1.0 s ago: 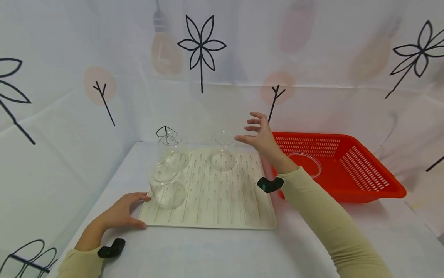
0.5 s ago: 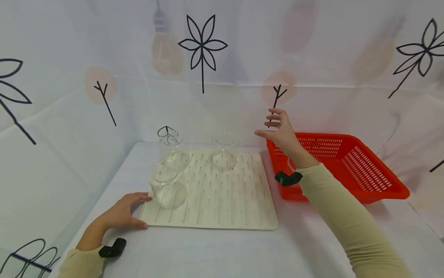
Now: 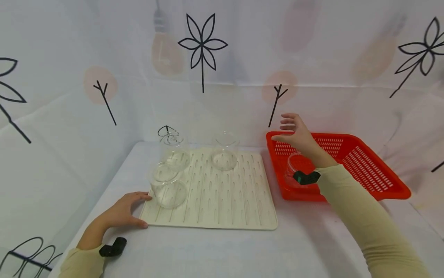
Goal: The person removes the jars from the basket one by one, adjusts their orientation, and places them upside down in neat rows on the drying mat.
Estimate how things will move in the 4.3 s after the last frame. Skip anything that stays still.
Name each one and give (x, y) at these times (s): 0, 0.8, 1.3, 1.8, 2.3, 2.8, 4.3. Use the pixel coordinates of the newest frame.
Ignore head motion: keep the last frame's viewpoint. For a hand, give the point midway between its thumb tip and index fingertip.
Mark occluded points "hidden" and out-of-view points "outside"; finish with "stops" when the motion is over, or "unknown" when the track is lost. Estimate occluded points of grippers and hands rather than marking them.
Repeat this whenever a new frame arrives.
clear plastic jar: (302, 170) (302, 170) (302, 170) (302, 170) (302, 170) (299, 167) (290, 152)
right hand: (284, 126) (301, 142) (314, 153) (321, 166) (317, 168) (313, 164) (299, 146)

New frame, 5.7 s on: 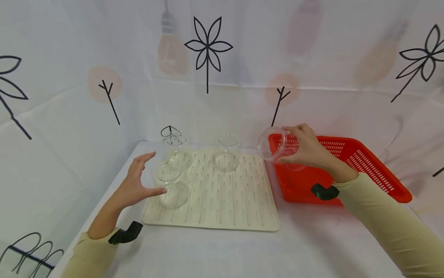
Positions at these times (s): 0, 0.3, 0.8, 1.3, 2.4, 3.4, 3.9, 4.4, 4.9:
clear plastic jar: (282, 148) (277, 148) (271, 147) (264, 147) (246, 154) (246, 152) (245, 151) (245, 147) (246, 144)
left hand: (166, 173) (175, 167) (195, 166) (220, 163) (244, 151) (239, 151) stops
right hand: (286, 145) (281, 145) (275, 145) (267, 146) (250, 155) (265, 146) (266, 157) (260, 163) (264, 155)

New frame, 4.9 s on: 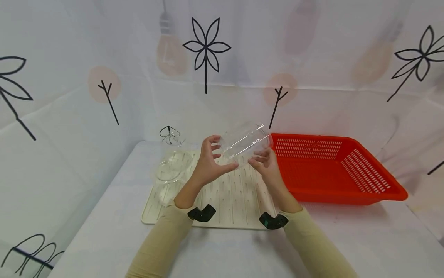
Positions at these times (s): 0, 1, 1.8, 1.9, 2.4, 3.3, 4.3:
clear plastic jar: (244, 144) (243, 143) (246, 146) (245, 148) (240, 156) (229, 176) (229, 183)
left hand: (234, 150) (234, 155) (200, 158) (192, 159) (164, 168) (160, 193) (160, 203)
right hand: (262, 154) (264, 141) (261, 143) (261, 145) (256, 151) (245, 168) (244, 177)

